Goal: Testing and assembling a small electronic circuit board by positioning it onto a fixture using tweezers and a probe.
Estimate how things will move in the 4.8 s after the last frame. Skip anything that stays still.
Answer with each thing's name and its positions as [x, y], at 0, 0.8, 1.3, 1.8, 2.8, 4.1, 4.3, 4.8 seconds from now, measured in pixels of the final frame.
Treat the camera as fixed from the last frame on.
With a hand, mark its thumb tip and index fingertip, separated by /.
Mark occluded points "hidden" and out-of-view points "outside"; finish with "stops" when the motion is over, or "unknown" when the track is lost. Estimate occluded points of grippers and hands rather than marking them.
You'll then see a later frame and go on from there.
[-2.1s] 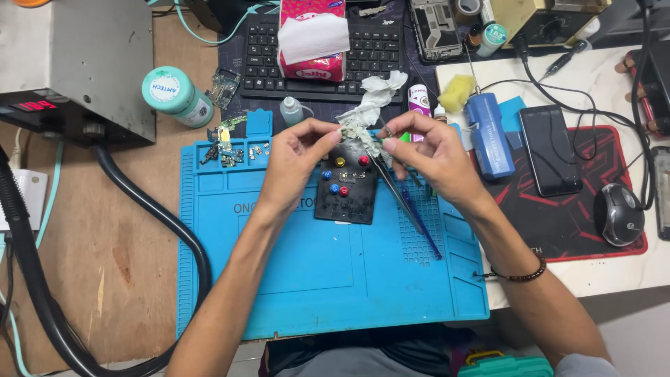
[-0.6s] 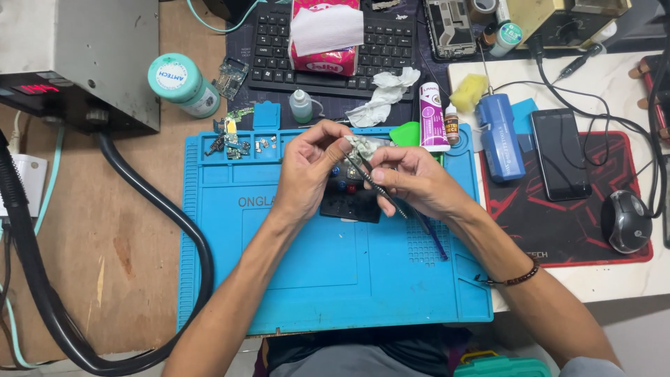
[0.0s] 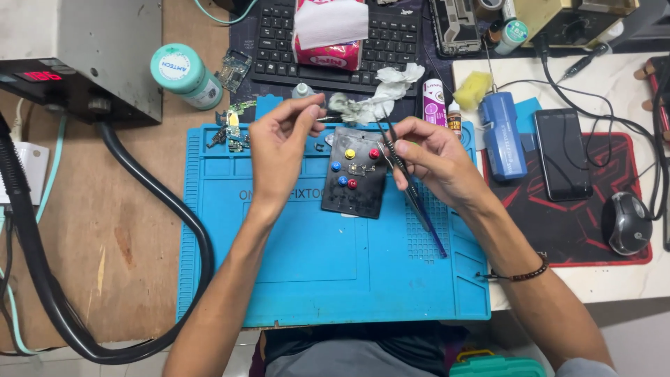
crumpled dirty tissue: [351, 108] [334, 107] stops
long dark metal tweezers: [397, 159] [423, 125] [415, 133] [403, 136] [425, 121] [334, 135] [329, 141] [331, 144]
left hand: [317, 108]/[322, 95] [281, 135]/[284, 140] [290, 161]/[290, 152] [280, 148]/[289, 152] [274, 136]/[290, 134] [245, 124]/[254, 116] [251, 124]/[258, 117] [241, 129]/[256, 118]
right hand: [398, 147]/[384, 140] [396, 133]/[388, 124] [385, 142]/[375, 130] [380, 149]/[376, 132] [399, 127]/[400, 116] [316, 142]/[315, 129] [313, 150]/[313, 135] [314, 153]/[314, 140]

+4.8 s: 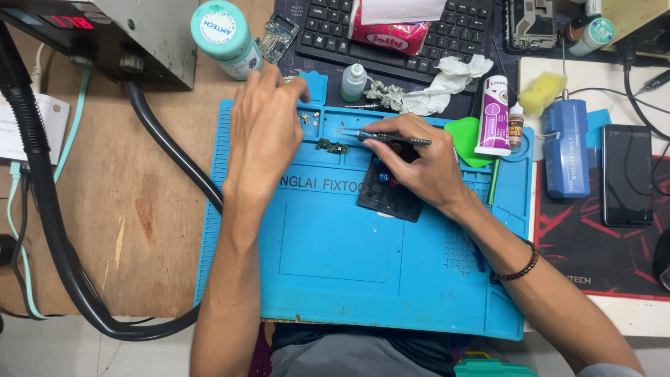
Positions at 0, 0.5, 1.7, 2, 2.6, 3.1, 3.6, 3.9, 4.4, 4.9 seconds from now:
long dark metal tweezers: [387, 137] [411, 128] [387, 135] [386, 135] [394, 131] [394, 145] [402, 120] [401, 118] [410, 114] [404, 118]
left hand: [283, 107]/[301, 96] [322, 147]/[326, 143] [315, 124]/[312, 120] [315, 125]/[314, 120] [309, 116]/[310, 110] [309, 112]/[309, 108] stops
right hand: [366, 146]/[368, 131] [388, 129]/[387, 119] [371, 135]/[367, 127] [371, 134]/[367, 127] [377, 133]/[375, 126] [378, 142]/[369, 138] [385, 120]/[383, 110] stops

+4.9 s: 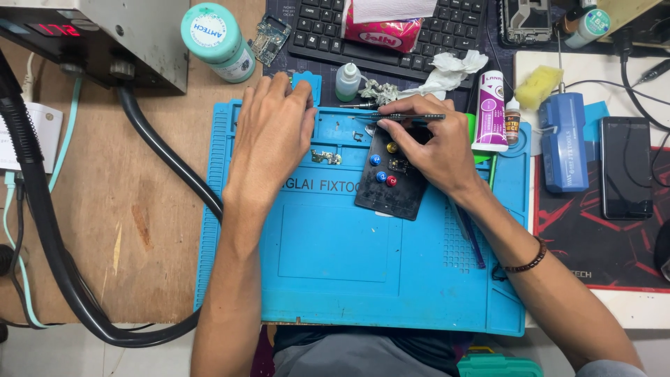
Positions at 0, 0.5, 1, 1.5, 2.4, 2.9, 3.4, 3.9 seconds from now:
long dark metal tweezers: [399, 117] [398, 118] [398, 116] [410, 114] [444, 149] [494, 119] [498, 117] [480, 114]
small dark circuit board: [399, 164] [399, 164] [399, 164] [399, 164] [399, 164] [399, 164] [391, 140] [382, 109]
left hand: [307, 110]/[308, 108] [308, 111]/[310, 107] [310, 111]/[313, 108] [317, 112]/[320, 110] [340, 119]/[342, 117] [389, 154]/[396, 148] [404, 173]/[407, 166] [400, 118]/[389, 103]
right hand: [383, 118]/[381, 111] [384, 120]/[382, 113] [383, 120]/[380, 111] [388, 119]/[385, 111] [425, 145]/[420, 141] [459, 118]/[464, 107] [467, 113]/[474, 103] [457, 121]/[461, 106]

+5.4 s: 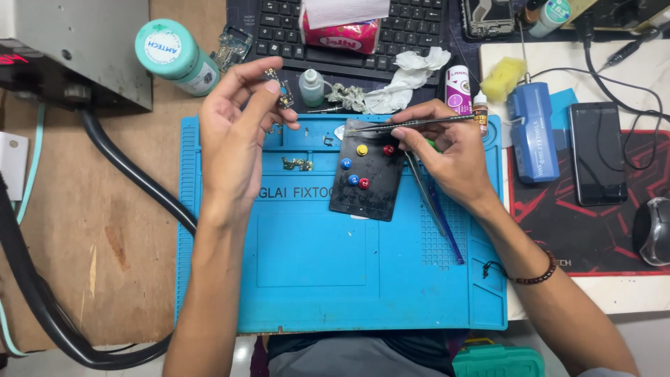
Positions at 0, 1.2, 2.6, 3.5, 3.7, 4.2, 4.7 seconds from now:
long dark metal tweezers: [417, 123] [341, 140] [345, 122] [396, 188] [385, 189] stops
small dark circuit board: [280, 89] hidden [271, 96] [325, 118] stops
left hand: [277, 83]/[281, 62] [247, 106]/[273, 113] [267, 87]/[272, 65] [326, 115]/[326, 99] [326, 115]/[326, 96] [327, 118]/[328, 99] [334, 132]/[332, 95]
right hand: [397, 131]/[395, 122] [324, 149]/[320, 138] [327, 133]/[327, 123] [386, 179]/[380, 172] [388, 187]/[372, 177] [381, 183]/[368, 179] [379, 183]/[368, 181]

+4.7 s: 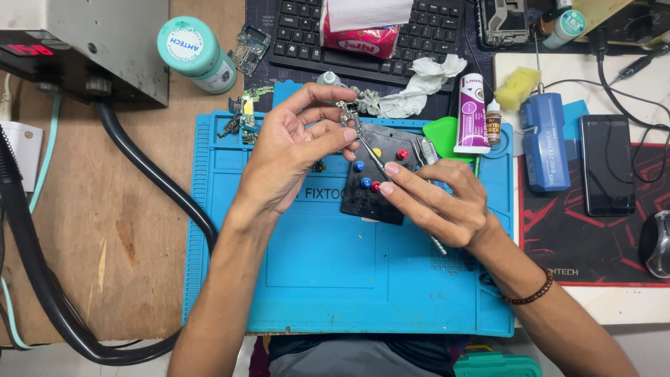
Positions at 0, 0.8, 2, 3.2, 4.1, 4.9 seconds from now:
long dark metal tweezers: [400, 194] [463, 154] [466, 143] [466, 159] [467, 167] [469, 167]
small dark circuit board: [350, 118] [367, 133] [369, 133] [370, 134] [376, 137] [376, 137]
left hand: [356, 133]/[355, 97] [371, 146]/[373, 115] [372, 138]/[378, 112] [377, 150]/[379, 115] [372, 142]/[386, 119] [373, 149]/[385, 119]
right hand: [397, 186]/[387, 184] [436, 157]/[441, 148] [445, 144]/[447, 142] [433, 161]/[440, 153] [434, 169]/[443, 160] [436, 168]/[443, 159]

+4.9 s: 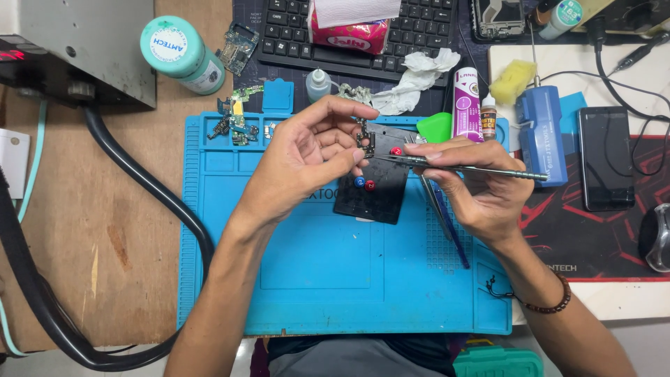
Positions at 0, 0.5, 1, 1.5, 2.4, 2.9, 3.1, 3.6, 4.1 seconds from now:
right hand: [428, 169]/[434, 159] [427, 169]/[435, 159] [427, 168]/[434, 160] [427, 171]/[435, 161] [427, 170]/[436, 162] [423, 172]/[431, 162] [423, 171]/[433, 160] [421, 173]/[429, 162] [419, 173]/[423, 170]

